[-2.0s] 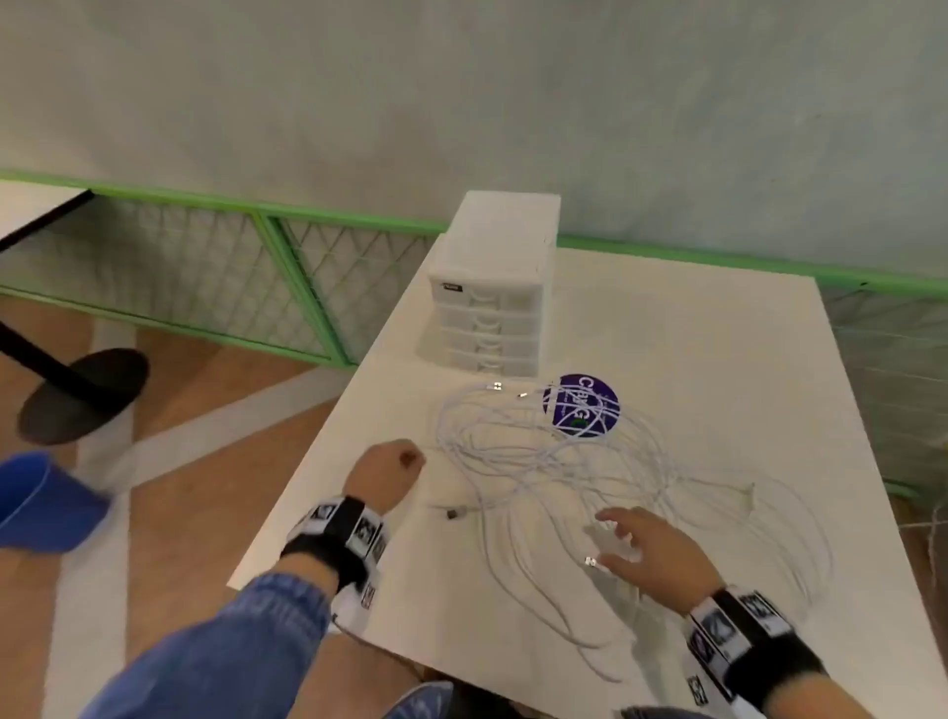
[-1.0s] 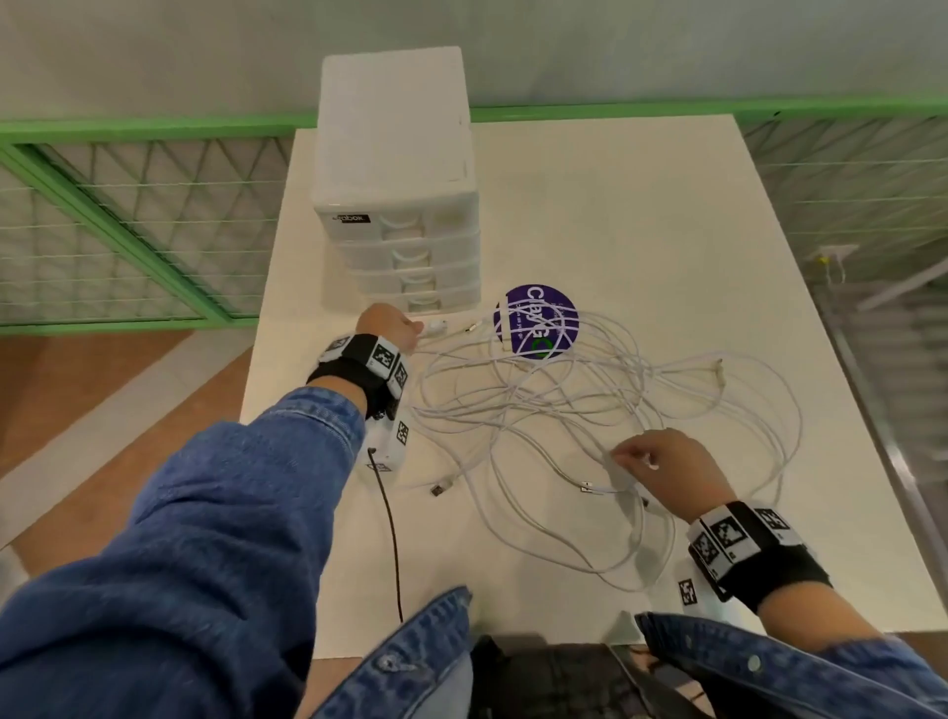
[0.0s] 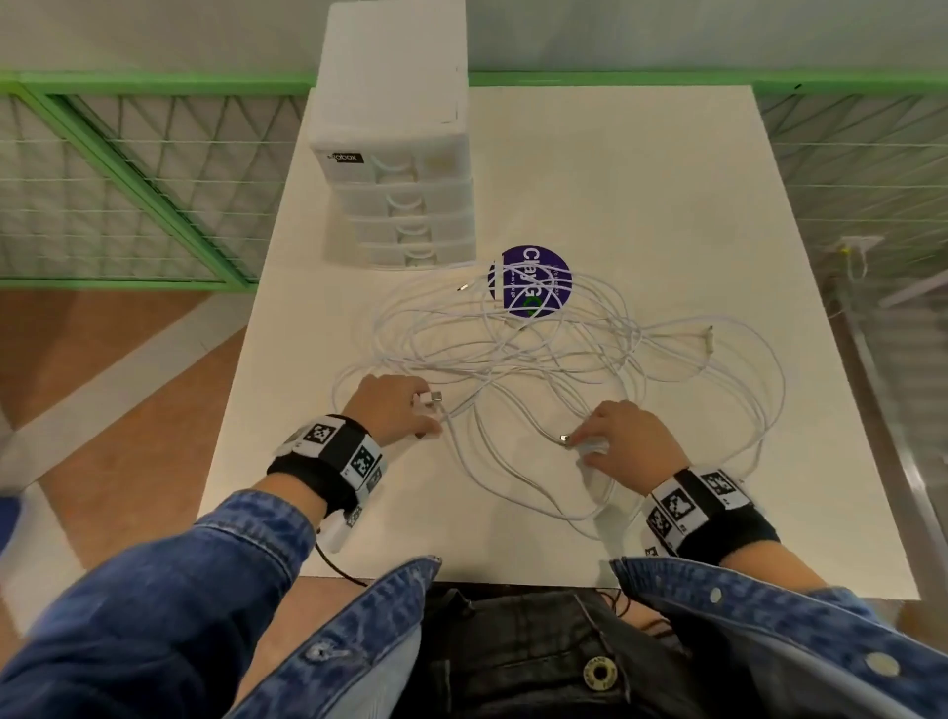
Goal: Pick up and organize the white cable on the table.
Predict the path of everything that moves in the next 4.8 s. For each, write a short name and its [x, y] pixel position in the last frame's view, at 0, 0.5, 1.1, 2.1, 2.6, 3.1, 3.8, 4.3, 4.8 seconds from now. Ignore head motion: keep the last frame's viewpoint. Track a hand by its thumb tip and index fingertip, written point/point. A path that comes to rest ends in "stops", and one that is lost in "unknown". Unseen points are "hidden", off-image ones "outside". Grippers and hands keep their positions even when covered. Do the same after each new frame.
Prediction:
bunch of white USB cables: [533, 356] [528, 352] [535, 339] [519, 347] [572, 351] [556, 352] [523, 343] [502, 324] [532, 348]
left hand: [446, 424]/[430, 404] [436, 406]/[418, 403] [422, 287]/[424, 280] [454, 282]/[443, 299] [532, 331]/[511, 335] [469, 291]/[457, 299] [514, 198]/[501, 213] [472, 86]/[476, 110] [515, 119]/[534, 160]
right hand: [580, 456]/[570, 446] [600, 419]/[590, 421] [567, 400]/[563, 394] [557, 294]/[562, 305] [708, 382]/[712, 388] [627, 384]/[629, 384] [556, 234]/[548, 211] [555, 264]/[525, 251] [564, 163]/[572, 131]

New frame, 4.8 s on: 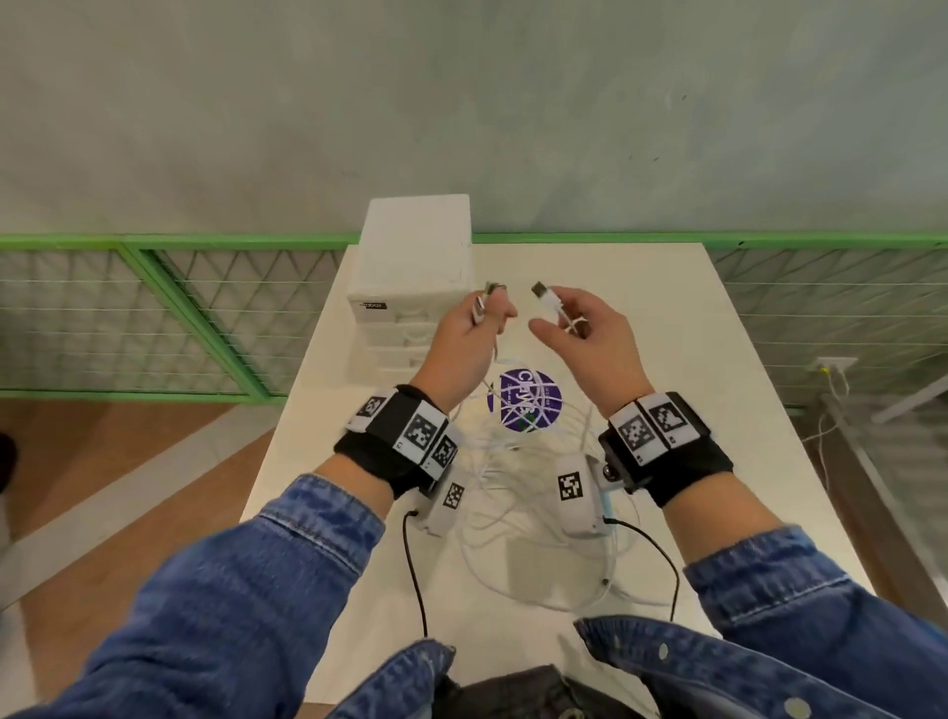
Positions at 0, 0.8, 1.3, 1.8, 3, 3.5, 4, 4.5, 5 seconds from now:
bunch of white USB cables: [515, 460] [511, 441] [513, 416] [514, 423] [503, 453] [506, 455] [513, 460] [535, 433] [561, 425]
left hand: [498, 288]/[513, 315] [490, 264]/[501, 307] [417, 197]/[432, 265] [456, 193]/[465, 264] [480, 300]/[458, 276] [505, 342]/[461, 359] [505, 343]/[520, 372] [478, 252]/[466, 307] [404, 182]/[406, 240]
right hand: [537, 316]/[542, 294] [493, 320]/[491, 318] [504, 448]/[528, 415] [491, 376]/[518, 362] [506, 329]/[492, 338] [514, 340]/[505, 351] [520, 348]/[512, 356] [557, 407]/[552, 404] [567, 406]/[582, 386]

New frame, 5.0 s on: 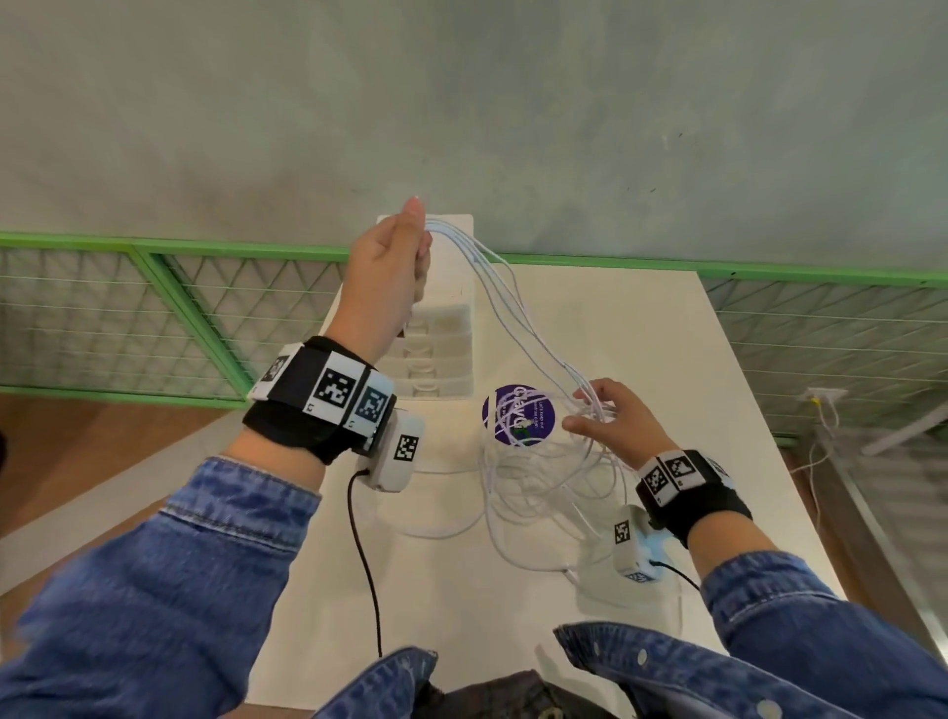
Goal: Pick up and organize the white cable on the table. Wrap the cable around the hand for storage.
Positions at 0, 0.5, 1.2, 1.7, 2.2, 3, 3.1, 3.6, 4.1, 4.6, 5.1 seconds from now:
bunch of white USB cables: [551, 437] [548, 435] [550, 437] [550, 412] [551, 429] [534, 439] [538, 446] [522, 445] [517, 424] [510, 442] [550, 451]
left hand: [413, 201]/[412, 254] [391, 208]/[384, 251] [475, 221]/[457, 272] [457, 272]/[445, 319] [413, 233]/[399, 286] [500, 314]/[494, 351] [502, 347]/[497, 381] [524, 296]/[513, 341] [449, 183]/[468, 190] [449, 298]/[442, 319] [545, 313]/[507, 362]
right hand: [559, 421]/[574, 402] [586, 407]/[583, 414] [592, 429]/[594, 428] [562, 351]/[572, 358] [583, 439]/[610, 399] [533, 328]/[519, 337] [540, 328]/[521, 327] [516, 368]/[514, 385] [517, 433]/[512, 445] [521, 420]/[508, 424] [556, 382]/[556, 395]

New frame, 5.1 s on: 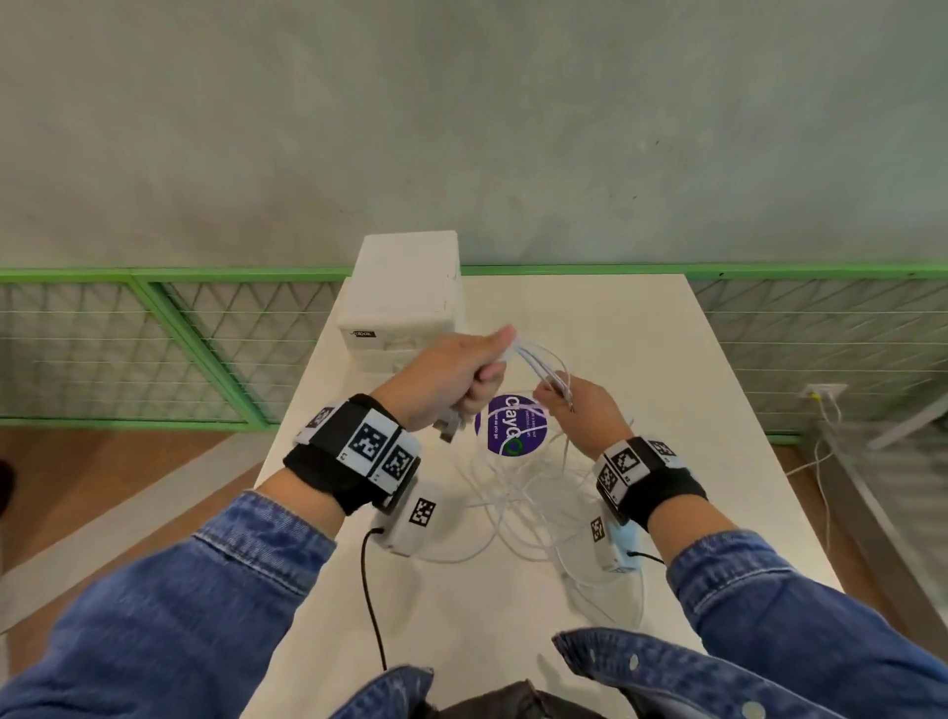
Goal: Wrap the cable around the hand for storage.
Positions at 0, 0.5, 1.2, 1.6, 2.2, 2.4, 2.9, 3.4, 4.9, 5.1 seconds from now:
bunch of white USB cables: [533, 460] [543, 397] [535, 362] [529, 357] [466, 408] [461, 388] [497, 416] [515, 417] stops
left hand: [516, 325]/[482, 374] [388, 220]/[387, 277] [331, 257]/[336, 309] [280, 256]/[295, 309] [296, 241]/[311, 301] [347, 236]/[354, 303] [252, 245]/[276, 304] [370, 251]/[370, 311] [471, 338]/[470, 421] [503, 336]/[473, 387]
right hand: [540, 390]/[541, 403] [544, 386]/[543, 354] [564, 363]/[563, 361] [591, 367]/[586, 362] [510, 401]/[529, 344] [442, 354]/[446, 329] [530, 429]/[523, 427] [521, 378]/[540, 325] [534, 346]/[523, 354] [523, 367]/[514, 377]

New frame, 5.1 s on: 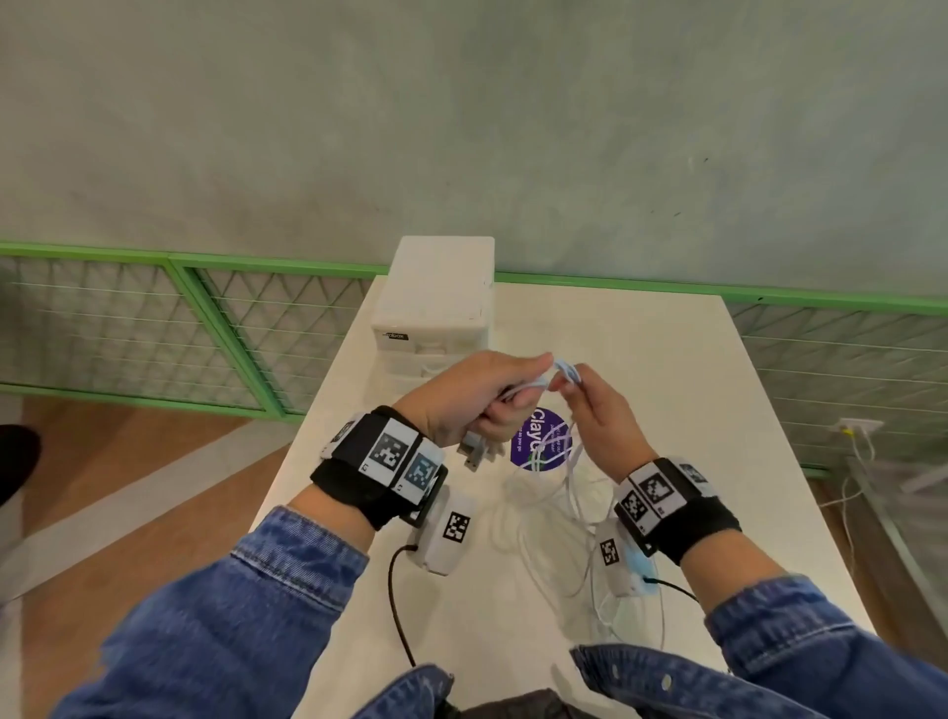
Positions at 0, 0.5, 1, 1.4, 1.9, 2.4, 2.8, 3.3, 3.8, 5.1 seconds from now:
bunch of white USB cables: [555, 437] [514, 430] [526, 436] [534, 443] [522, 427] [519, 435] [522, 446] [505, 447] [512, 445] [501, 440]
left hand: [551, 353]/[517, 404] [447, 242]/[459, 263] [531, 377]/[495, 400] [545, 409]/[498, 424] [480, 364]/[456, 396] [490, 378]/[463, 411] [505, 393]/[476, 429] [480, 396]/[447, 434] [477, 387]/[439, 416] [478, 366]/[441, 400]
right hand: [560, 384]/[551, 393] [503, 460]/[498, 438] [523, 443]/[522, 406] [527, 437]/[550, 403] [558, 420]/[565, 426] [549, 435]/[545, 446] [539, 434]/[541, 426] [524, 432]/[539, 418] [562, 417]/[552, 418] [538, 430]/[525, 423]

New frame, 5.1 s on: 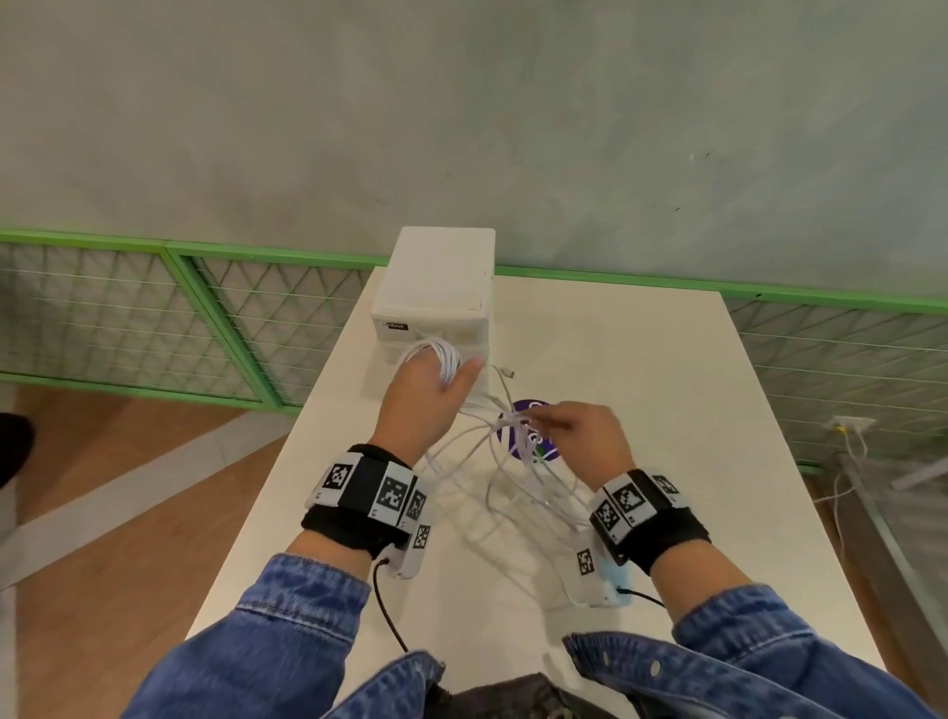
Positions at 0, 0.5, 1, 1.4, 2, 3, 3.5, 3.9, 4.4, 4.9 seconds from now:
bunch of white USB cables: [501, 430] [504, 413] [488, 412] [512, 393] [522, 401] [517, 408] [514, 414] [513, 421] [511, 416] [507, 406]
left hand: [479, 356]/[441, 389] [443, 332]/[406, 370] [500, 343]/[460, 376] [492, 352]/[453, 382] [474, 351]/[454, 396] [409, 330]/[382, 378] [408, 356]/[378, 391] [413, 355]/[379, 387] [418, 349]/[381, 382] [439, 329]/[417, 371]
right hand: [537, 421]/[524, 414] [675, 471]/[668, 466] [498, 417]/[486, 425] [558, 403]/[549, 390] [542, 394]/[533, 373] [562, 446]/[619, 368] [597, 400]/[596, 378] [602, 408]/[601, 402] [568, 400]/[568, 413] [574, 422]/[563, 391]

